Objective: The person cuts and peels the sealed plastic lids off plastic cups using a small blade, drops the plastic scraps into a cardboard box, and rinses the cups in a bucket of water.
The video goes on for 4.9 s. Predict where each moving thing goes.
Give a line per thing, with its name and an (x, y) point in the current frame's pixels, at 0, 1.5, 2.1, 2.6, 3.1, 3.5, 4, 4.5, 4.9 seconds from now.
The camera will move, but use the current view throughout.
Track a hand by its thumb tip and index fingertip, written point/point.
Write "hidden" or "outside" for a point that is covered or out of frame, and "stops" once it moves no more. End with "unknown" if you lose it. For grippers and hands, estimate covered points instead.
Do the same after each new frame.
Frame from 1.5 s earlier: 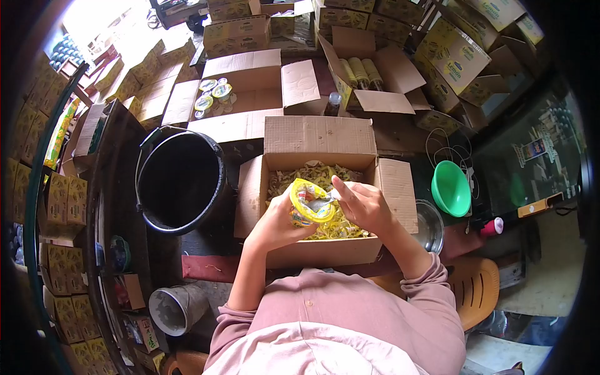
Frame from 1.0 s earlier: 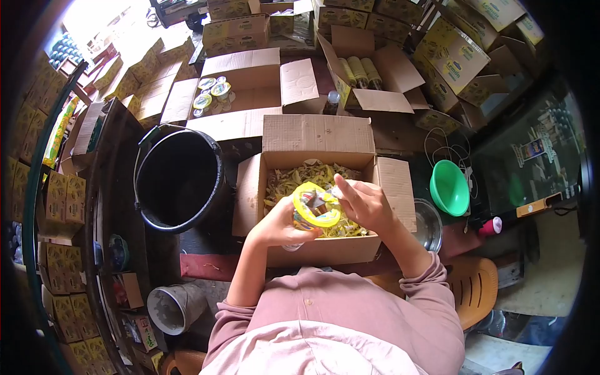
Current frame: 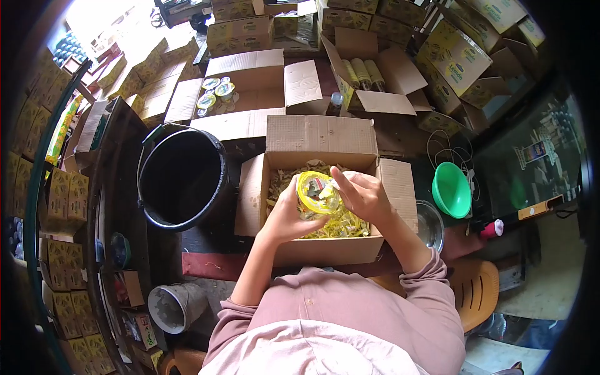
clear plastic cup with yellow rim: (316, 195) (313, 195) (316, 195) (319, 207) (313, 215) (307, 215) (311, 194) stops
small metal blade: (329, 189) (327, 186) (327, 188) (331, 193) (329, 193) (322, 201) (327, 187) (329, 186) (324, 193)
left hand: (325, 218)/(316, 179) (316, 215)/(317, 177) (323, 215)/(321, 184) (324, 230)/(330, 201) (317, 234)/(329, 216) (304, 236)/(323, 222) (318, 216)/(310, 177) (326, 210)/(313, 180) (324, 215)/(319, 184)
right hand: (340, 188)/(332, 165) (344, 183)/(337, 160) (342, 187)/(332, 163) (341, 193)/(330, 174) (335, 196)/(324, 181) (331, 201)/(320, 185) (337, 187)/(325, 167) stops

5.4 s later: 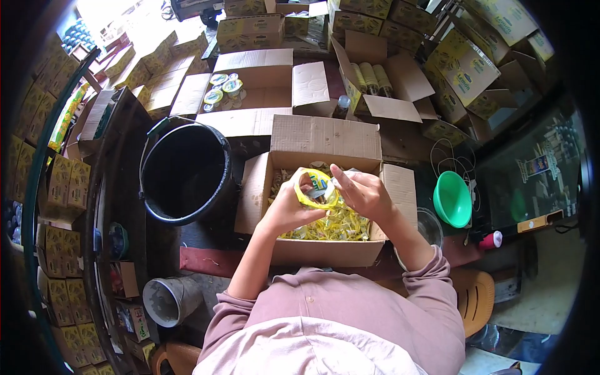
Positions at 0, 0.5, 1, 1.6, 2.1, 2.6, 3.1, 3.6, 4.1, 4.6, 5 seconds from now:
clear plastic cup with yellow rim: (315, 190) (312, 200) (288, 211) (248, 223) (234, 228) (240, 225) (244, 219) (227, 217) (219, 221) stops
small metal blade: (332, 187) (328, 188) (306, 198) (260, 214) (250, 213) (257, 202) (260, 194) (326, 212) (297, 205) (230, 211) (222, 208)
left hand: (325, 210)/(320, 182) (323, 218)/(322, 193) (297, 230)/(307, 203) (252, 243)/(263, 217) (239, 247)/(254, 225) (235, 240)/(264, 232) (234, 233)/(267, 213) (220, 239)/(238, 202) (219, 247)/(225, 206) (220, 247)/(218, 201) (227, 247)/(223, 202)
right hand: (341, 186)/(332, 165) (338, 191)/(326, 171) (316, 202)/(302, 182) (274, 215)/(254, 196) (263, 216)/(242, 197) (265, 209)/(247, 188) (269, 204)/(254, 194) (341, 219)/(333, 197) (297, 206)/(295, 199) (246, 219)/(235, 211) (239, 212)/(227, 204)

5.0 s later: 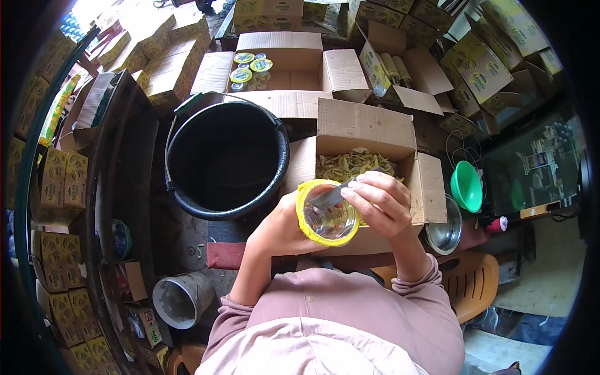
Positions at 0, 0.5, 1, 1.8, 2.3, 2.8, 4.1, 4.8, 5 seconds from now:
clear plastic cup with yellow rim: (327, 213) (331, 211) (337, 213) (337, 211) (340, 212) (335, 208) (360, 214) (348, 198) (343, 202)
small metal blade: (334, 196) (338, 200) (348, 194) (357, 199) (349, 198) (377, 176) (395, 183) (389, 189) (394, 192)
left hand: (335, 239)/(333, 189) (335, 242)/(340, 192) (337, 248)/(348, 196) (337, 241)/(338, 183) (338, 242)/(348, 195) (332, 240)/(345, 199) (363, 241)/(373, 194) (369, 215)/(352, 179) (364, 221)/(354, 184)
right hand: (351, 200)/(346, 191) (354, 203)/(350, 194) (361, 194)/(364, 182) (378, 191)/(382, 185) (367, 193)/(369, 185) (386, 174)/(396, 161) (395, 190)/(400, 171) (385, 198)/(393, 185) (394, 195)/(397, 178)

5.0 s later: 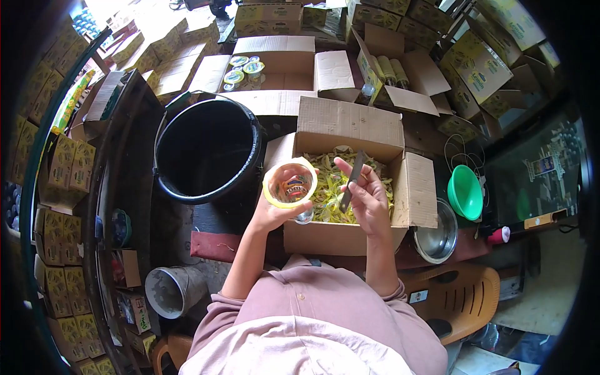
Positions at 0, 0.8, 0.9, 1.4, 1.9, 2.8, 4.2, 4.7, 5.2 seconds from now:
clear plastic cup with yellow rim: (292, 187) (301, 200) (301, 200) (296, 202) (292, 205) (279, 172) (272, 165) (280, 171) (283, 174)
small metal blade: (352, 181) (351, 177) (358, 178) (350, 192) (343, 203) (339, 176) (300, 150) (308, 153) (310, 154)
left hand: (313, 208)/(305, 170) (297, 206)/(326, 180) (299, 206)/(324, 181) unknown
right hand: (352, 184)/(355, 166) (349, 183)/(354, 170) (355, 182)/(360, 169) (351, 197)/(351, 183) (343, 205)/(342, 190) (337, 182)/(345, 171) (302, 163)/(301, 146) (311, 163)/(309, 148) (313, 168)/(313, 153)

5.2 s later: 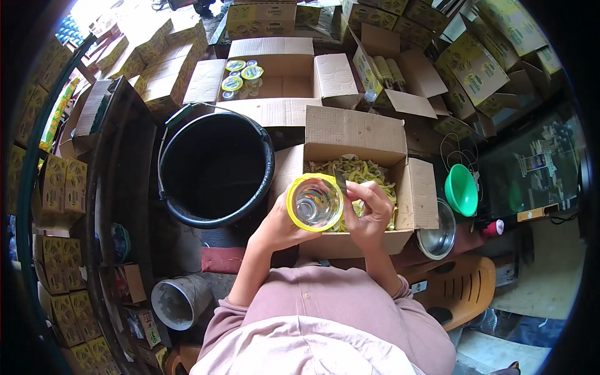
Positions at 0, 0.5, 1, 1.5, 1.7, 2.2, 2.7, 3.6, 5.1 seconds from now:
clear plastic cup with yellow rim: (314, 202) (316, 200) (321, 205) (321, 204) (319, 196) (323, 197) (323, 195) (323, 186) (330, 185)
small metal blade: (341, 184) (344, 187) (345, 185) (344, 183) (348, 183) (345, 179) (348, 178) (353, 183) (354, 175)
left hand: (326, 228)/(320, 183) (326, 227)/(321, 183) (329, 232)/(330, 190) (332, 232)/(333, 191) (333, 219)/(324, 177) (332, 222)/(326, 177) (330, 225)/(333, 180) (338, 207)/(324, 168) (341, 206)/(336, 169)
right hand: (343, 196)/(345, 184) (344, 198)/(347, 185) (349, 196)/(349, 184) (349, 196)/(348, 182) (351, 196)/(351, 182) (352, 192)/(351, 179) (351, 189)/(352, 174) (353, 190)/(357, 178) (358, 187)/(358, 172)

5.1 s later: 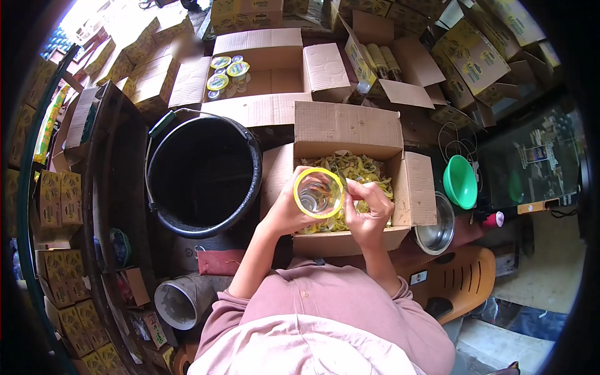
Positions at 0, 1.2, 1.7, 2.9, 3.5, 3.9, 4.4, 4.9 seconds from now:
right hand: (349, 195)/(347, 180) (345, 196)/(347, 184) (345, 194)/(345, 181) (344, 193)/(348, 184) (338, 198)/(342, 192) (341, 200)/(345, 192) (343, 200)/(347, 190) (346, 195)/(349, 186)

